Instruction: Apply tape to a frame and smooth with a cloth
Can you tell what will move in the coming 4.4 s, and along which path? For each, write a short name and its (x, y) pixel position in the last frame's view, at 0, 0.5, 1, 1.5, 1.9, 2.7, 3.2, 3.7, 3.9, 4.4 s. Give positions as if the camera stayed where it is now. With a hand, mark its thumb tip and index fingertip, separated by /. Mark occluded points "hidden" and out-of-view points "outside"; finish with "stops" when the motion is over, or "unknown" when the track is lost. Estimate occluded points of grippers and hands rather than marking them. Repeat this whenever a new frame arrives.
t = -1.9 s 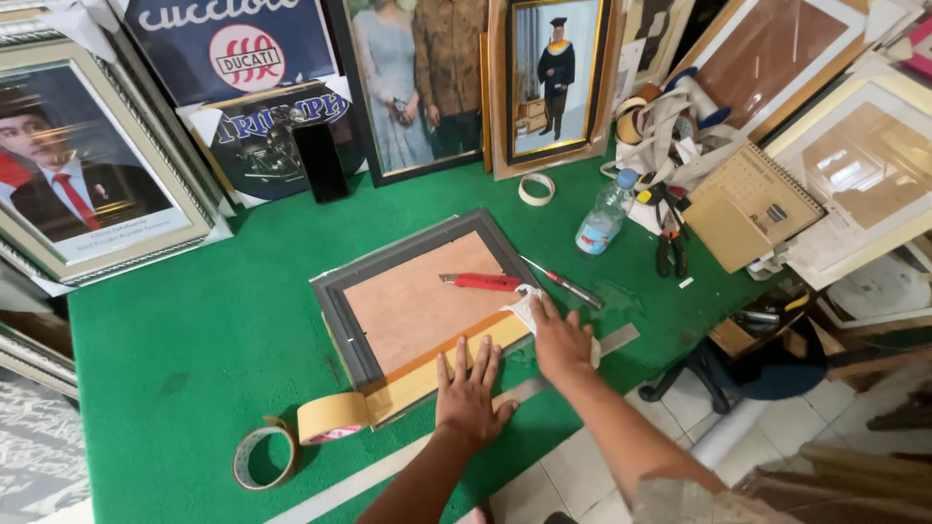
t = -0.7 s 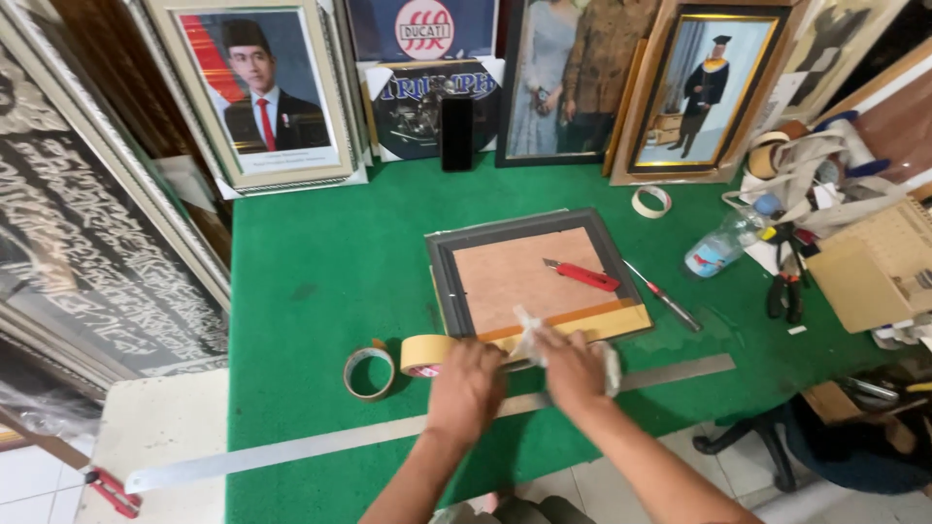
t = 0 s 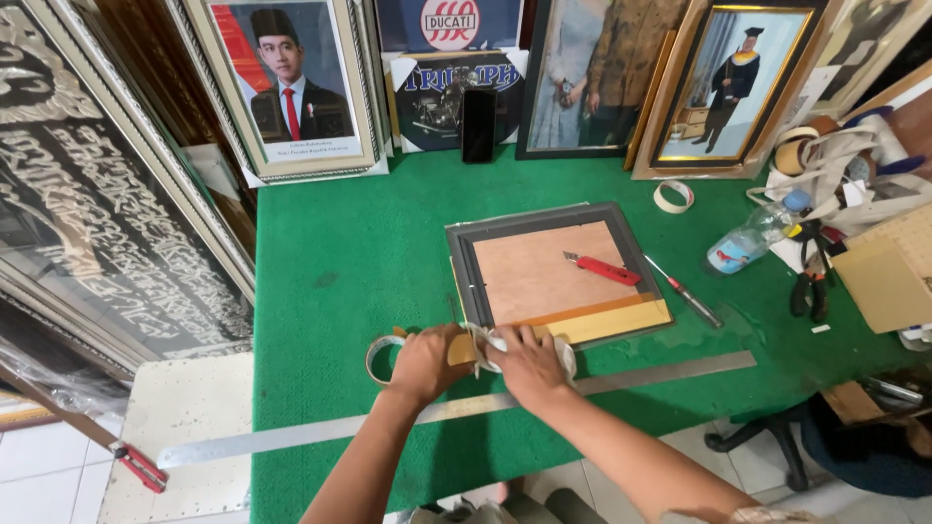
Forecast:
white cloth: (527, 351) (525, 356) (574, 383) (614, 383) stops
red utility knife: (603, 269) (603, 269) (603, 269) (588, 263) (504, 374) (487, 383) (500, 408) (522, 342) (533, 341) (681, 334)
thick tan tape roll: (451, 349) (450, 352) (450, 350) (445, 350) (443, 350) (447, 344) (447, 344) (389, 280) (384, 292) (367, 300)
left hand: (471, 373)/(463, 340) (468, 371)/(462, 341) (467, 373)/(462, 342) (466, 369)/(460, 341) (466, 369)/(458, 341) (465, 365)/(457, 339) (461, 365)/(454, 339) (406, 308)/(407, 281) (399, 336)/(391, 310) (572, 351)/(569, 314)
right hand: (509, 362)/(486, 359) (505, 366)/(486, 362) (577, 386)/(560, 373) (592, 268)/(595, 262) (491, 361)/(498, 367) (480, 378)/(492, 380) (494, 396)/(507, 404) (513, 346)/(522, 348) (526, 348)/(527, 353) (667, 329)/(664, 345)

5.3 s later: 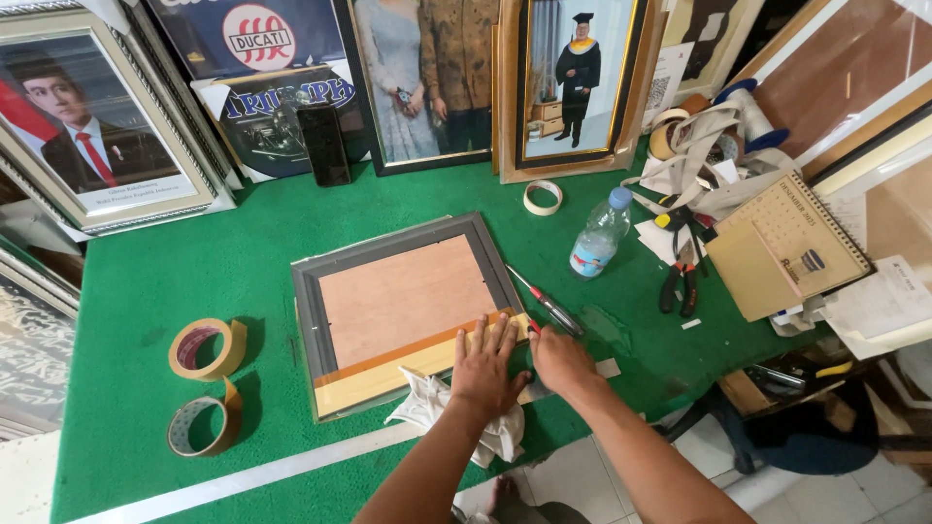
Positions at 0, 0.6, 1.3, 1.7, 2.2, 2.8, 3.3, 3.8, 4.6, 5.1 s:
white cloth: (454, 416) (454, 416) (454, 416) (454, 416) (454, 416) (454, 416) (454, 416) (467, 381) (462, 392) (492, 378)
red utility knife: (540, 342) (563, 358) stops
left hand: (532, 377)/(516, 326) (532, 379)/(516, 327) (530, 378)/(517, 326) (529, 380)/(516, 328) (568, 368)/(535, 330) (630, 394)/(610, 352) (538, 351)/(530, 322) (351, 407)/(333, 374) (324, 421)/(316, 387) (321, 417)/(316, 384)
right hand: (526, 337)/(540, 348) (557, 342)/(570, 350) (527, 322)/(528, 316) (525, 317)/(528, 316) (653, 327)/(659, 332) (643, 332)/(645, 337) (566, 318)/(565, 317) (464, 357)/(451, 335) (448, 397)/(425, 375) (476, 383)/(456, 362)

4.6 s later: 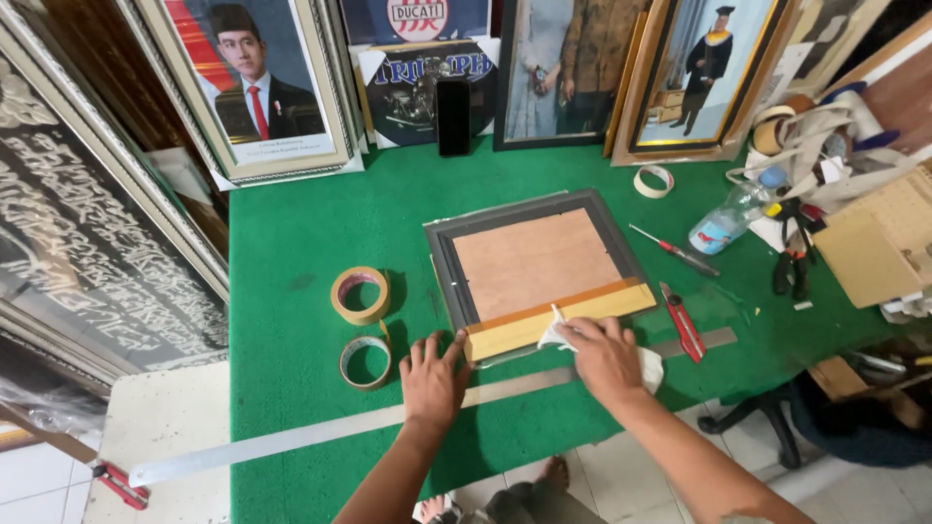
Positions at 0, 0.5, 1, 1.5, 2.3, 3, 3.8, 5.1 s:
dark picture frame with wooden backing: (537, 272) (537, 272) (537, 272) (537, 272) (537, 272) (535, 269) (558, 152) (525, 244)
white cloth: (600, 349) (625, 339) (630, 317) (546, 344) (721, 317) stops
left hand: (471, 367)/(462, 336) (468, 364)/(461, 334) (525, 368)/(508, 323) (488, 373)/(455, 328) (491, 331)/(456, 316) (468, 289)/(431, 310) (550, 109)/(494, 63) (435, 269)/(424, 284)
right hand: (585, 354)/(562, 333) (607, 344)/(586, 324) (629, 324)/(601, 286) (505, 346)/(484, 318) (684, 306)/(660, 281) (600, 244)/(607, 243) (598, 216)/(601, 214) (595, 217)/(609, 238)

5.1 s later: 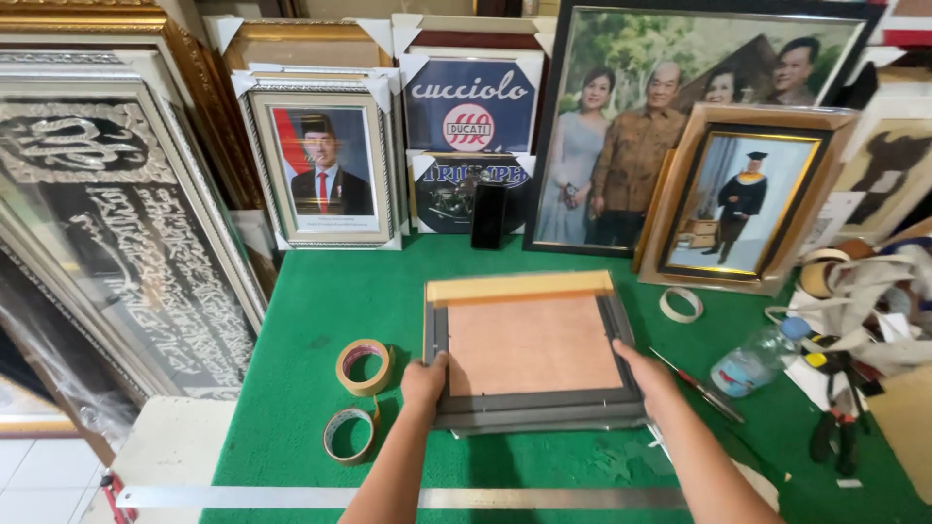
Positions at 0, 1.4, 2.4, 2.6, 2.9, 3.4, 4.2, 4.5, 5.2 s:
thin orange-brown tape roll: (351, 435) (428, 436) (384, 385) (388, 355) (395, 367) (411, 386) stops
left hand: (445, 355)/(433, 367) (432, 438)/(437, 445) (379, 393)/(378, 376) (401, 374)/(394, 336) (413, 379)/(402, 349) (428, 396)/(419, 370) stops
right hand: (599, 337)/(618, 360) (473, 398)/(449, 408) (595, 362)/(615, 356) (614, 349)/(621, 352) (613, 355)/(619, 359) (612, 375)/(619, 383) (613, 375)/(617, 384) (612, 375)/(617, 384) (597, 384)/(606, 369)

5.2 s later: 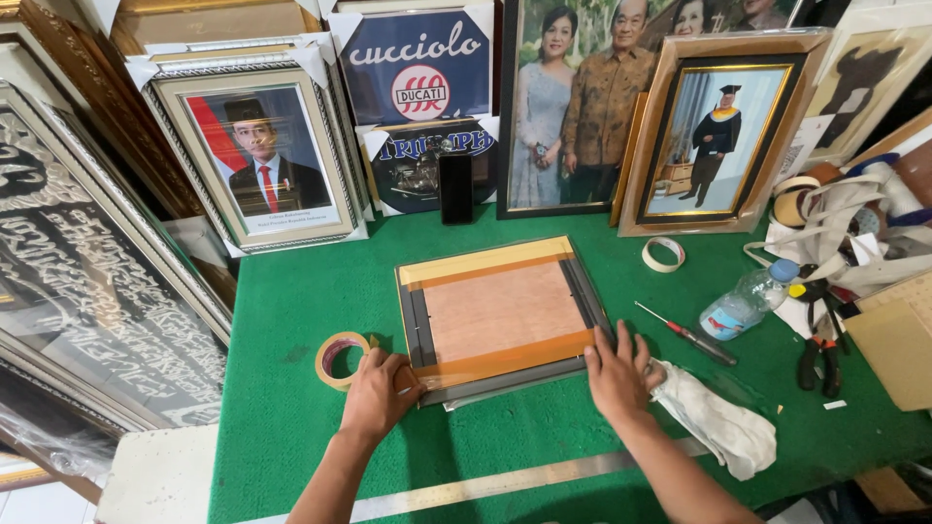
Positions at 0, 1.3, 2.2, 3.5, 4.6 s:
white cloth: (715, 421) (588, 355) (584, 365) (523, 371) (444, 399)
right hand: (591, 348)/(598, 329) (597, 356)/(591, 321) (579, 363)/(580, 344) (527, 382)/(530, 358) (441, 396)/(422, 392)

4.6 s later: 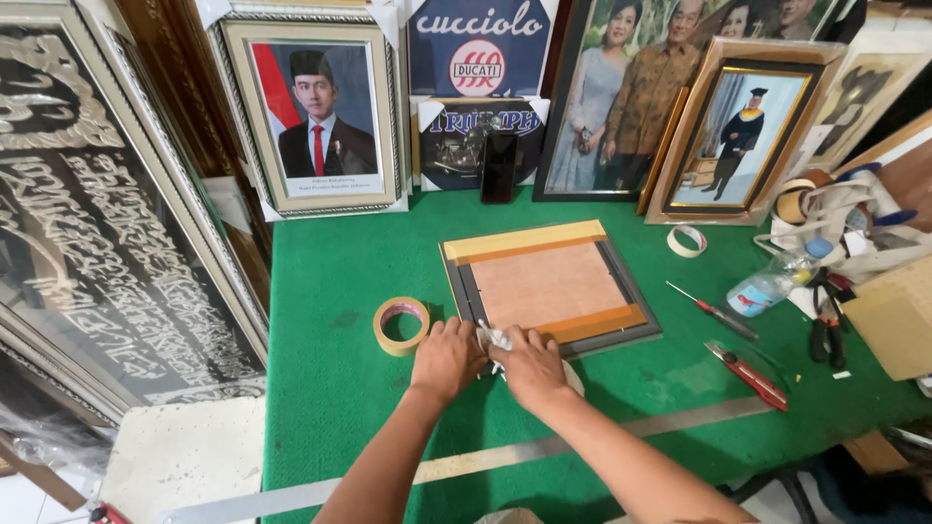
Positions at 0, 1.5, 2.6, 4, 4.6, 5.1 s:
white cloth: (524, 358) (624, 329) (640, 333) (580, 356) (678, 353) (678, 353)
red utility knife: (748, 376) (748, 376) (748, 376) (748, 376) (742, 367) (572, 358)
left hand: (483, 366)/(467, 337) (487, 364)/(470, 334) (589, 383)/(572, 332) (540, 432)/(503, 382) (641, 401)/(627, 354) (467, 365)/(459, 322)
right hand: (511, 359)/(487, 357) (621, 337)/(604, 325) (643, 353)/(613, 323) (583, 386)/(561, 353) (741, 375)/(744, 375) (561, 340)/(556, 351)

